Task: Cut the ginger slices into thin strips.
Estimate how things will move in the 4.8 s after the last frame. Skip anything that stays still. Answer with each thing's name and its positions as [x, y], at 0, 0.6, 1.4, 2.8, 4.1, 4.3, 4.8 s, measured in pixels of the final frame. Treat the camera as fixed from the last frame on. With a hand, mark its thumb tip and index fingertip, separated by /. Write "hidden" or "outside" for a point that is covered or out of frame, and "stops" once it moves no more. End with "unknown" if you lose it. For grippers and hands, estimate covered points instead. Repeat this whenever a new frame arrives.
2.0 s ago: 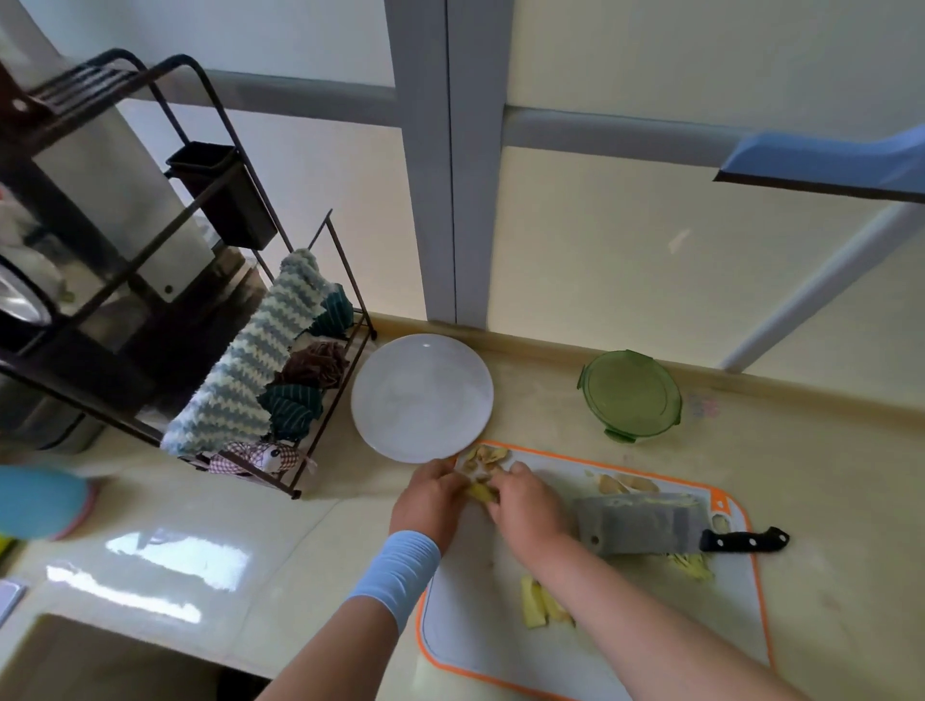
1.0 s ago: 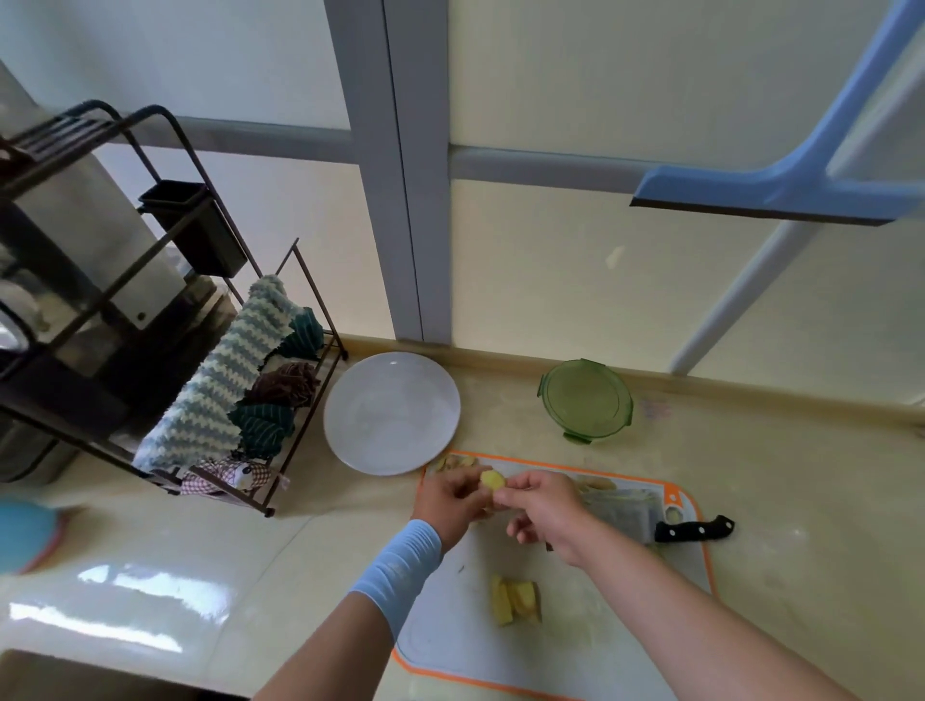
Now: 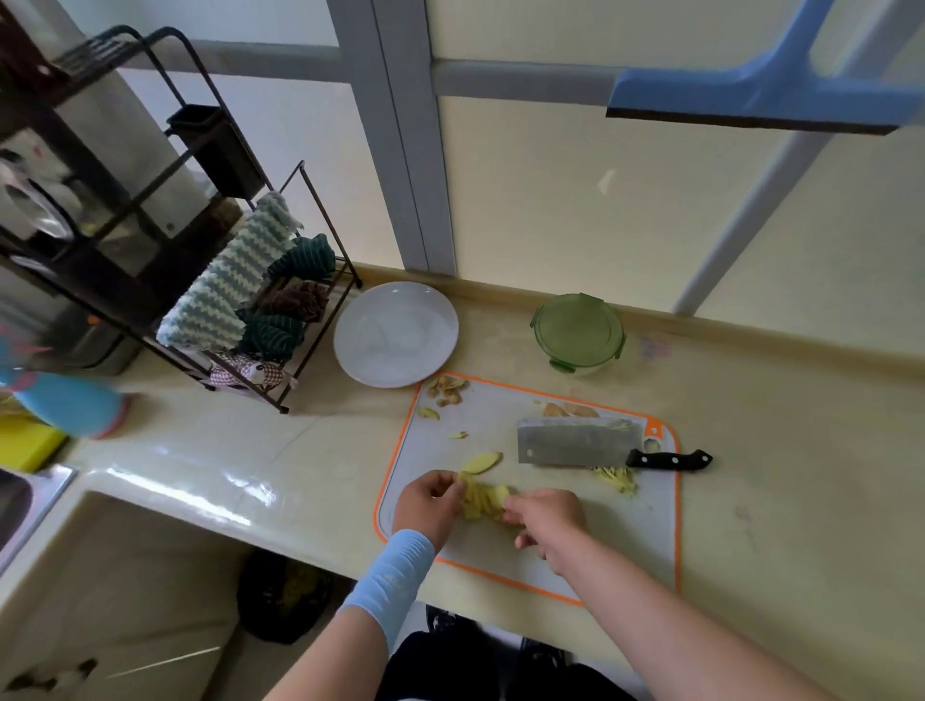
bunch of yellow ginger slices: [484, 500] [500, 494] [478, 494] [495, 501] [514, 500] [506, 499] [513, 501]
left hand: [462, 485]/[464, 492] [494, 486]/[498, 470] [446, 459]/[456, 445] [481, 467]/[481, 458] [511, 496]/[497, 498] [503, 489]/[496, 495] [495, 493]/[493, 468]
right hand: [506, 503]/[511, 510] [520, 486]/[519, 492] [496, 457]/[488, 456] [541, 518]/[535, 514] [532, 492]/[529, 492] [519, 489]/[516, 485] [547, 496]/[551, 517]

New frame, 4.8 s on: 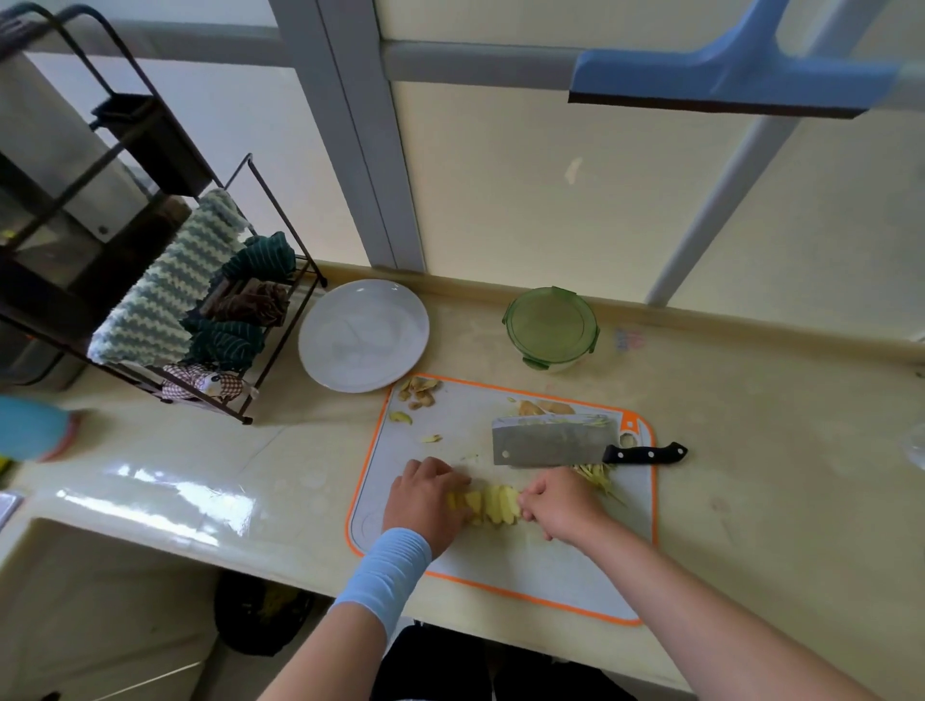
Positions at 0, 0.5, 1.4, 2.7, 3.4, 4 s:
bunch of yellow ginger slices: [490, 504] [468, 502] [487, 493] [465, 509] [494, 502] [519, 500]
left hand: [471, 498]/[469, 471] [477, 498]/[466, 481] [475, 462]/[487, 457] [435, 420]/[443, 411] [460, 485]/[464, 482] [515, 476]/[515, 464]
right hand: [524, 497]/[528, 520] [485, 494]/[481, 487] [495, 472]/[487, 473] [454, 429]/[459, 424] [525, 509]/[527, 517] [533, 490]/[533, 490]

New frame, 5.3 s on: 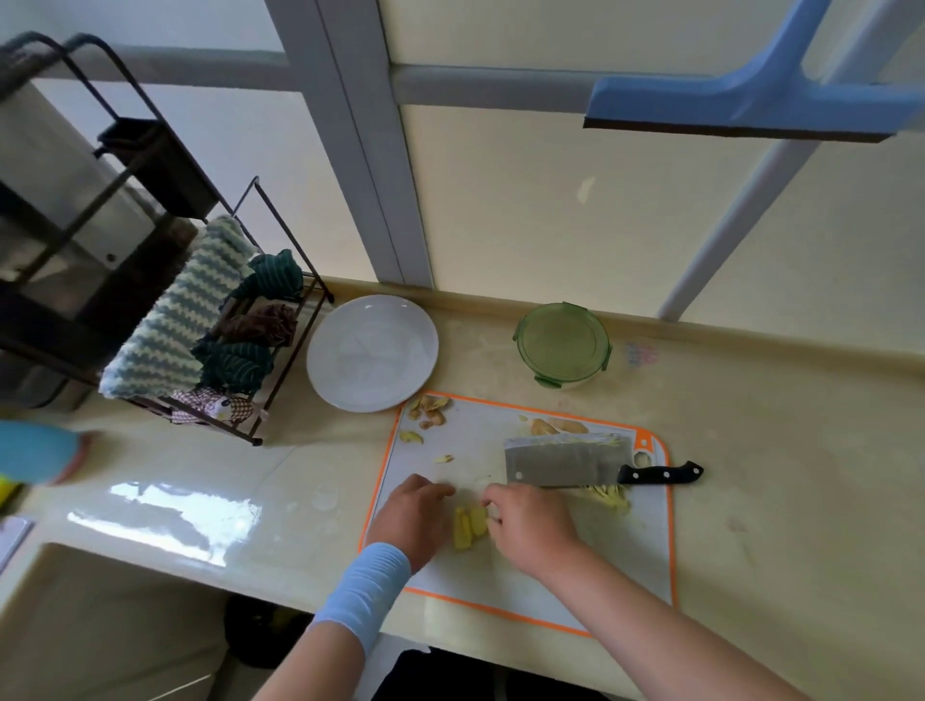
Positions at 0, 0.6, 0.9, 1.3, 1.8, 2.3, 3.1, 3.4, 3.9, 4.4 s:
bunch of yellow ginger slices: [471, 523] [520, 526] [520, 526] [525, 526] [544, 522] [542, 525] [470, 513] [534, 525] stops
left hand: [443, 505]/[454, 488] [468, 519]/[467, 504] [470, 515]/[473, 505] [506, 518]/[503, 508] [552, 527]/[552, 497] [549, 530]/[550, 502] [453, 505]/[451, 492] [429, 514]/[429, 504] [437, 489]/[438, 482] [512, 474]/[512, 468]
right hand: [489, 512]/[482, 496] [526, 491]/[525, 491] [555, 516]/[556, 522] [558, 522]/[572, 542] [578, 532]/[580, 537] [571, 536]/[581, 548] [477, 525]/[468, 501] [475, 523]/[465, 504] [452, 494]/[452, 490] [511, 489]/[510, 479]

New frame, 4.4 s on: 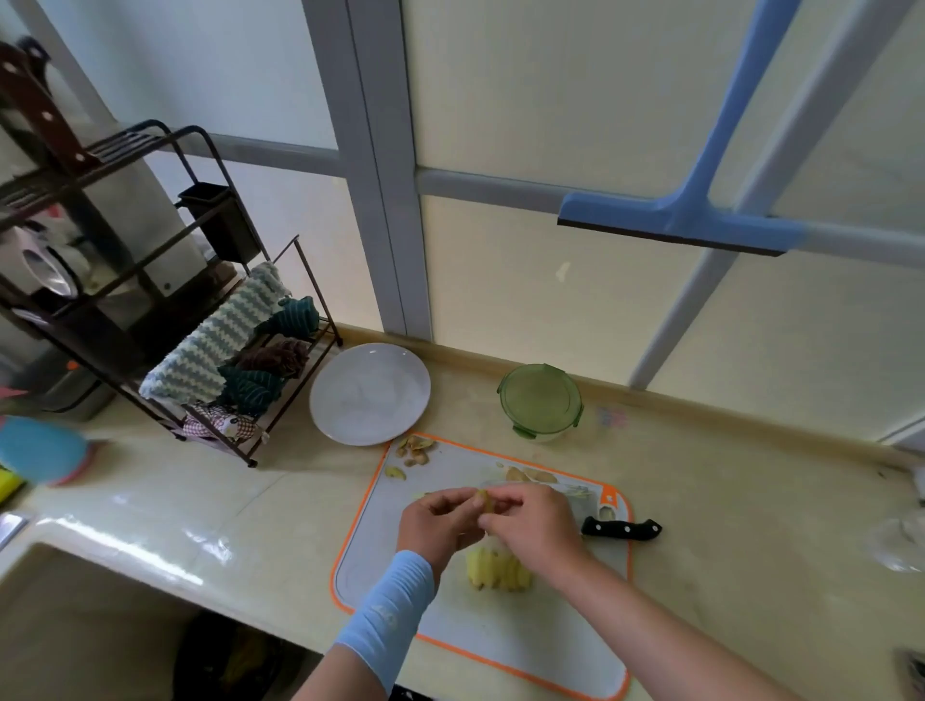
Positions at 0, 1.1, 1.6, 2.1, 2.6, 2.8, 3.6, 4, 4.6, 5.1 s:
steel cleaver with black handle: [574, 506] [574, 506] [574, 506] [574, 506] [574, 506] [574, 506] [574, 506] [574, 506] [548, 511] [529, 496]
bunch of yellow ginger slices: [499, 569] [499, 569] [499, 569] [497, 569] [500, 574] [502, 572] [510, 578] [521, 576] [501, 581] [501, 581]
left hand: [482, 506]/[483, 501] [526, 530]/[527, 532] [519, 550]/[514, 535] [497, 566]/[488, 533] [485, 575]/[494, 530] [494, 579]/[500, 535] [510, 590]/[510, 548] [529, 570]/[527, 549] [484, 545]/[497, 538] [437, 558]/[439, 547]
right hand: [480, 519]/[480, 509] [543, 534]/[542, 531] [522, 567]/[529, 552] [559, 567]/[561, 572] [543, 575]/[553, 588] [531, 577]/[531, 546] [527, 580]/[517, 551] [540, 579]/[543, 571] [617, 560]/[599, 516] [576, 531]/[566, 506]

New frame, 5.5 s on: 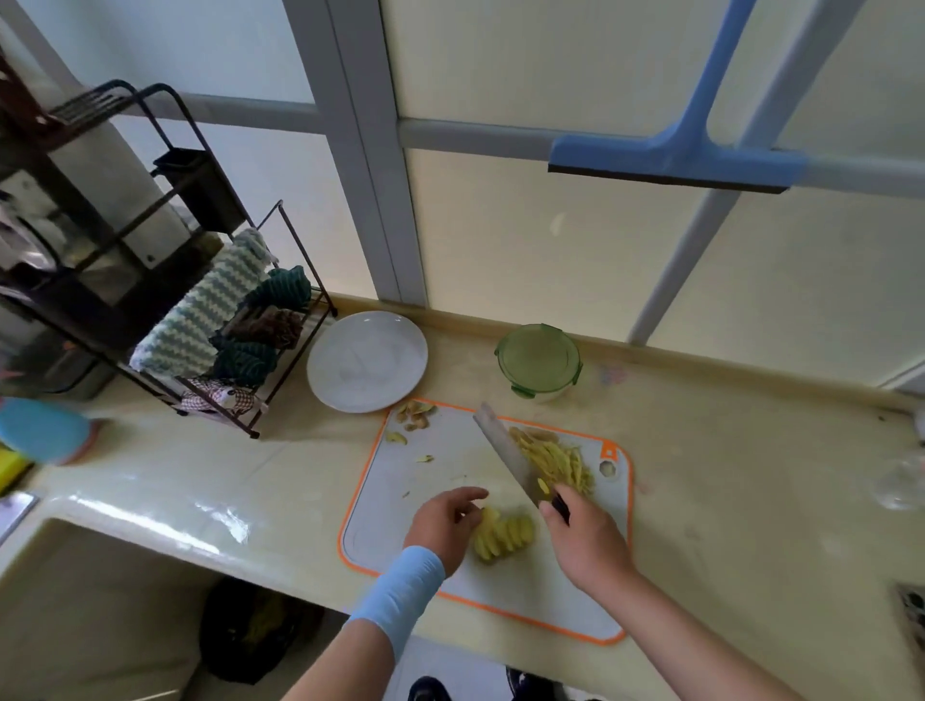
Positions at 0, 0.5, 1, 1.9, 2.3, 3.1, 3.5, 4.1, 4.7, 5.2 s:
steel cleaver with black handle: [522, 465] [549, 478] [547, 487] [547, 487] [548, 475] [550, 480] [550, 476] [541, 473] [542, 497] [529, 517]
bunch of yellow ginger slices: [503, 535] [528, 523] [523, 529] [531, 522] [533, 518] [527, 534] [533, 530] [516, 540] [506, 537] [524, 545]
left hand: [476, 513]/[489, 498] [527, 508]/[524, 498] [513, 507]/[512, 493] [535, 524]/[532, 501] [538, 518]/[534, 512] [524, 528]/[524, 509] [539, 522]/[532, 506] [524, 512]/[532, 508] [487, 536]/[494, 522] [512, 561]/[524, 551]
right hand: [544, 500]/[544, 492] [578, 514]/[577, 501] [580, 518]/[577, 509] [572, 524]/[574, 507] [578, 513]/[578, 493] [586, 513]/[579, 497] [585, 506]/[578, 486] [574, 506]/[568, 487] [574, 531]/[568, 513] [555, 556]/[551, 531]

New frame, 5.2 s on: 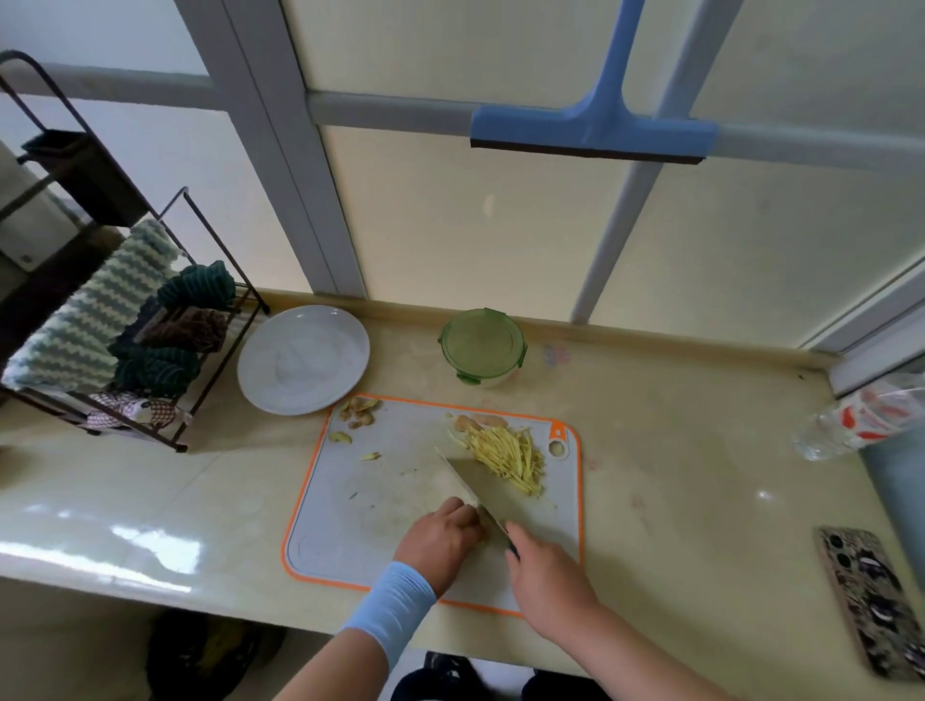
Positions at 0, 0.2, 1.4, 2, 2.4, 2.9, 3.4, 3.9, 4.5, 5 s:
steel cleaver with black handle: [480, 506] [473, 501] [475, 515] [473, 504] [463, 497] [465, 501] [474, 514] [457, 490] [459, 488] [478, 518]
right hand: [507, 542]/[503, 517] [509, 544]/[502, 511] [514, 586]/[514, 562] [503, 539]/[496, 512] [505, 541]/[496, 514] [507, 547]/[498, 520] [517, 560]/[506, 533] [503, 540]/[491, 505] [500, 530]/[492, 521] [520, 562]/[510, 536]

